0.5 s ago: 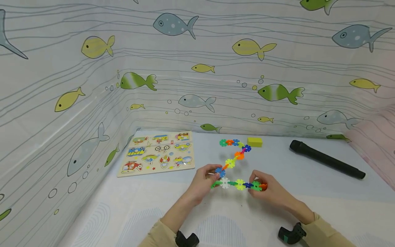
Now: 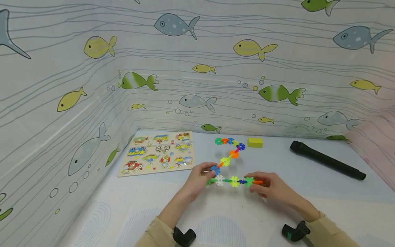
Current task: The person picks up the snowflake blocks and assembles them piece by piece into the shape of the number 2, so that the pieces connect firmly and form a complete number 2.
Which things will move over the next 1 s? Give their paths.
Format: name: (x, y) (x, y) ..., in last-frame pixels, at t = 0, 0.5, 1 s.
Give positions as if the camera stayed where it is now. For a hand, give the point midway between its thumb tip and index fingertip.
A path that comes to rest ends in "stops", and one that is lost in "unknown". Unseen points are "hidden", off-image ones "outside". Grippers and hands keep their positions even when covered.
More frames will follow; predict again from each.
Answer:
colorful snowflake block number 2: (228, 161) (227, 168) (233, 175)
left hand: (212, 169) (213, 175) (219, 183)
right hand: (244, 184) (250, 191) (256, 200)

